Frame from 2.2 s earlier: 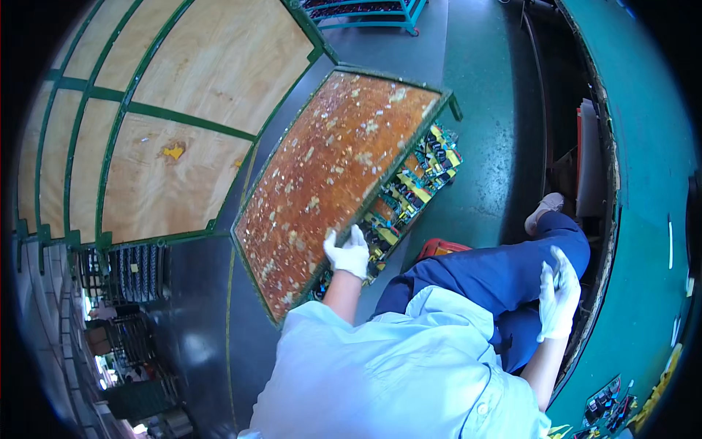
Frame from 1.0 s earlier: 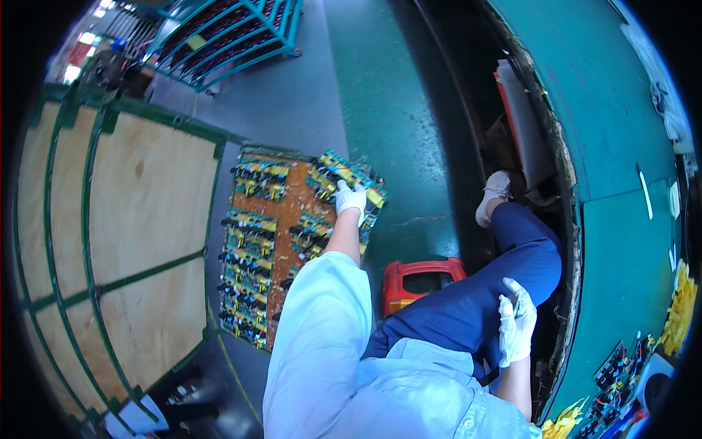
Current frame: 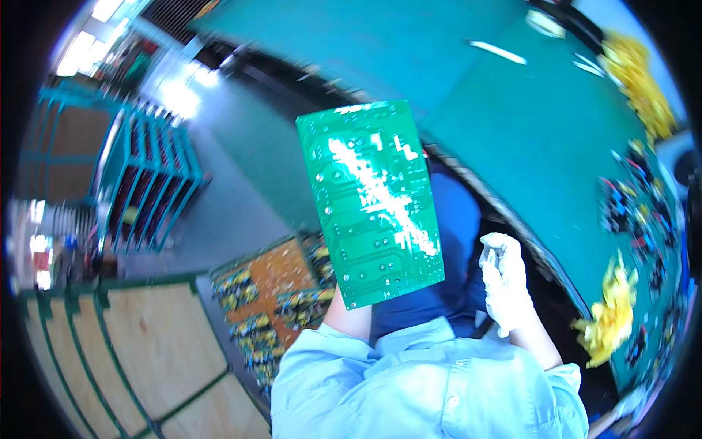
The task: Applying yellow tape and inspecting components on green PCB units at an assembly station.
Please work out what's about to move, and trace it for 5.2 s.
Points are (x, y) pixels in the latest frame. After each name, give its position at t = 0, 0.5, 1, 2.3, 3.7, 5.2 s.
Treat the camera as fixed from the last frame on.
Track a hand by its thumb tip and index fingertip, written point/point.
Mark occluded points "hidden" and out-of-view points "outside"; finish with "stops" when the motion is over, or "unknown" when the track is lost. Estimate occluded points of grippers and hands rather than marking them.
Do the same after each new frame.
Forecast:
large green double circuit board panel: (371, 203) (574, 229) (584, 229) (578, 236) (567, 231) (561, 228)
small metal blade: (489, 256) (549, 267) (544, 275) (539, 283) (548, 256) (555, 205)
left hand: (341, 207)/(369, 191) (497, 187)/(529, 195) (513, 234)/(516, 229) (497, 241)/(528, 241) (502, 238)/(521, 233) (512, 231)/(527, 228)
right hand: (484, 261)/(488, 237) (547, 282)/(558, 264) (543, 288)/(554, 270) (538, 299)/(547, 284) (550, 269)/(557, 264) (559, 217)/(565, 189)

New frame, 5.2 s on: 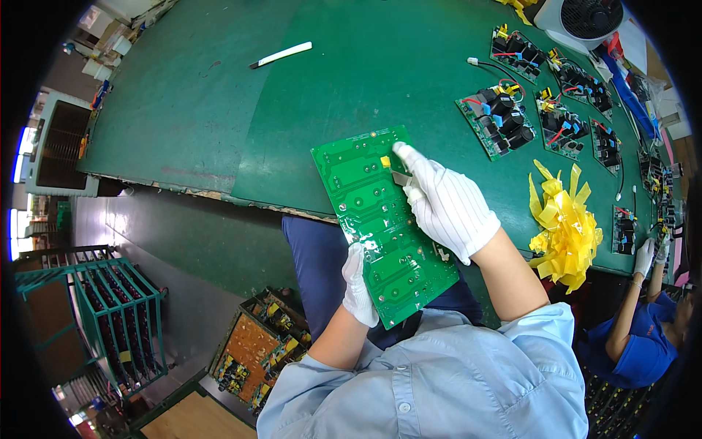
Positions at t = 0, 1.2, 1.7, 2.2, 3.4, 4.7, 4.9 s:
large green double circuit board panel: (384, 225) (387, 226) (389, 222) (386, 225) (367, 192) stops
small metal blade: (400, 179) hidden hidden hidden (478, 237) (445, 243) (445, 242)
left hand: (357, 242)/(389, 217) (369, 250)/(400, 225) (362, 243)/(396, 220) (328, 237)/(366, 205) (354, 235)/(374, 179) (421, 246)/(432, 214) (423, 248)/(435, 215)
right hand: (415, 187)/(402, 153) (411, 183)/(392, 153) (418, 166)/(401, 141) (582, 276)/(588, 248) (479, 246)/(482, 227) (457, 256)/(451, 234) (455, 258)/(453, 234)

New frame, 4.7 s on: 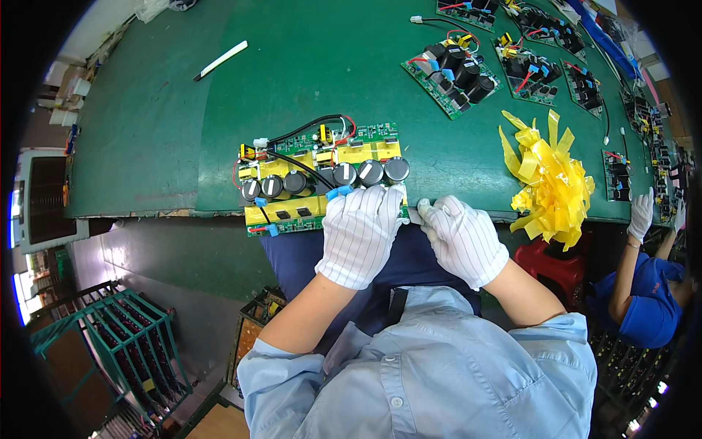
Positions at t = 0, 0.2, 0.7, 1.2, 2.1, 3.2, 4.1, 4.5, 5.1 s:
large green double circuit board panel: (322, 178) (322, 179) (324, 178) (324, 176) (330, 176) (325, 166) (325, 164) (337, 166) (322, 168)
small metal blade: (416, 216) (416, 216) (408, 203) (405, 198) (398, 189) (380, 176) hidden hidden hidden
long yellow tape strip: (296, 211) (296, 211) (296, 211) (296, 211) (296, 211) (308, 201) (307, 168) (272, 184) (478, 134)
left hand: (392, 224)/(395, 189) (394, 225)/(398, 189) (395, 223)/(397, 188) (393, 223)/(394, 185) (391, 216)/(366, 188) (377, 205)/(369, 193) (339, 210)/(333, 195) (355, 216)/(349, 197) (348, 243)/(340, 224)
right hand: (432, 228)/(421, 206) (430, 231)/(423, 206) (427, 217)/(412, 188) (422, 202)/(402, 189) (419, 203)/(398, 184) (410, 165)/(382, 151) (358, 126)/(326, 115) (344, 112)/(286, 106) (587, 198)/(579, 172)

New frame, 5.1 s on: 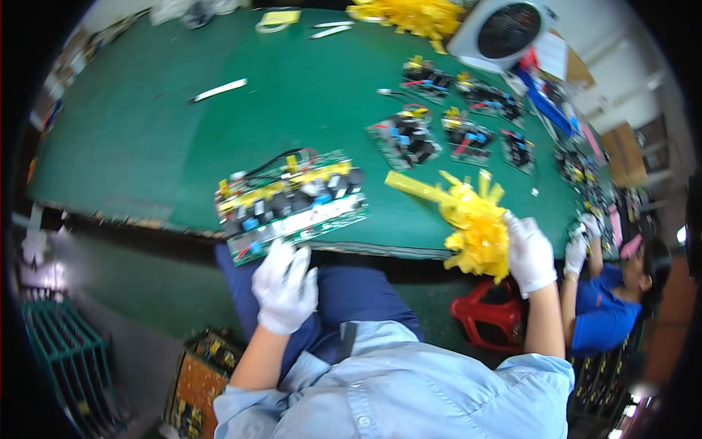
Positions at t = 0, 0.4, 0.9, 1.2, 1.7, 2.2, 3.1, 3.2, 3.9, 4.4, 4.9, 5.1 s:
large green double circuit board panel: (291, 206) (296, 203) (296, 201) (296, 202) (296, 204) (300, 204) (300, 204) (300, 204) (290, 200) (285, 139) stops
small metal blade: hidden hidden hidden hidden hidden hidden hidden hidden hidden (313, 99) (285, 112) (282, 105)
left hand: (307, 272)/(305, 252) (254, 238)/(238, 204) (251, 240)/(235, 206) (253, 246)/(234, 211) (259, 250)/(229, 211) (393, 272)/(421, 250) (463, 237)/(497, 221) (460, 251)/(495, 231) (280, 238)/(274, 177) (255, 146)/(253, 117) (265, 116)/(241, 123) (265, 111)/(239, 123)
right hand: (514, 237)/(506, 217) (500, 275)/(501, 241) (501, 274)/(502, 244) (504, 278)/(502, 241) (490, 284)/(504, 244) (480, 293)/(503, 256) (451, 315)/(475, 292) (434, 323)/(452, 297) (357, 206)/(350, 181) (313, 100)/(310, 80) (277, 118)/(301, 110) (271, 113)/(298, 109)

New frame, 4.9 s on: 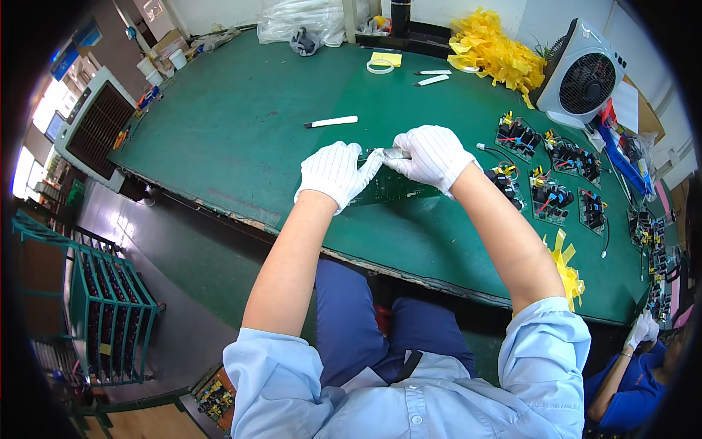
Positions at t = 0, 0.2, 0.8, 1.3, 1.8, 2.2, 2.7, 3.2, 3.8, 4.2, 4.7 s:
small green circuit board with capacitors: hidden hidden (357, 190) (339, 190) (317, 186) (316, 193) stops
small green circuit board with capacitors: hidden hidden (406, 190) (421, 186) (389, 244) (397, 256) stops
small metal blade: (395, 155) (392, 148) (378, 143) (396, 185) (415, 234) (429, 274) (421, 269) (420, 267) (420, 268) (419, 268) (418, 253)
left hand: (378, 156)/(354, 157) (378, 151)/(352, 157) (364, 147)/(340, 166) (326, 133)/(310, 158) (329, 205)/(324, 191) (392, 236)/(395, 219) (399, 238)/(405, 235) (397, 239)/(407, 230) (398, 240)/(409, 227) (397, 240)/(409, 228) (399, 236)/(415, 217)
right hand: (388, 159)/(408, 155) (383, 154)/(406, 154) (372, 146)/(393, 152) (420, 141)/(433, 154) (353, 276)/(360, 275) (415, 280)/(434, 254) (431, 283)/(433, 268) (430, 281)/(431, 266) (431, 286)/(433, 270) (429, 283)/(432, 269) (427, 267)/(427, 251)

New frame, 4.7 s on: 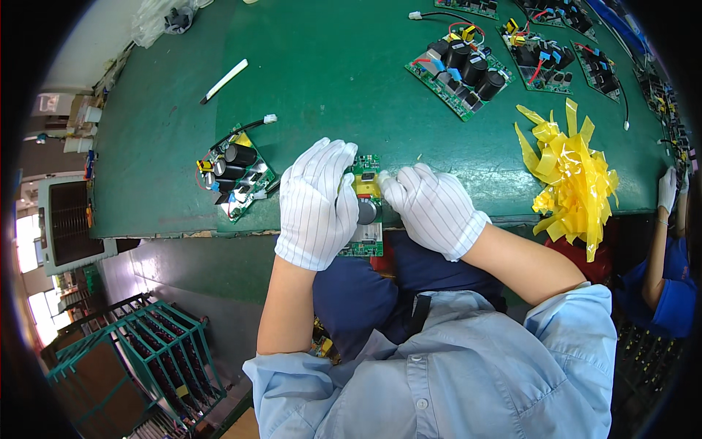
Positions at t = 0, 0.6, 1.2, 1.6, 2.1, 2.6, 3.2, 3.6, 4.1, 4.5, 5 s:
small green circuit board with capacitors: (237, 173) (237, 173) (237, 173) (237, 173) (237, 173) (237, 173) (238, 167) (243, 169) (310, 186) (307, 185) (325, 188)
small green circuit board with capacitors: (356, 205) (354, 204) (357, 203) (363, 199) (366, 196) (345, 199) (348, 195) (601, 127) (628, 168) (638, 176) (638, 176)
small metal blade: (381, 189) (370, 184) (367, 185) hidden hidden hidden hidden hidden hidden (425, 236) (360, 188)
short yellow tape strip: (366, 184) (355, 185) (349, 186) (355, 188) (570, 175) hidden hidden hidden hidden hidden hidden
left hand: (343, 182)/(351, 149) (326, 173)/(312, 126) (320, 182)/(302, 127) (330, 176)/(303, 123) (332, 170)/(305, 126) (217, 196)/(193, 175) (214, 173)/(200, 156) (228, 169)/(227, 148) (303, 184)/(311, 178) (360, 167)/(362, 144) (318, 122)/(317, 112)
right hand: (400, 203)/(391, 181) (396, 199)/(375, 181) (394, 200)/(370, 180) (412, 204)/(393, 185) (588, 214)/(583, 162) (551, 246)/(571, 196) (362, 223)/(373, 204) (616, 176)/(626, 162) (632, 178)/(640, 179) (436, 243)/(434, 219) (378, 200)/(377, 190)

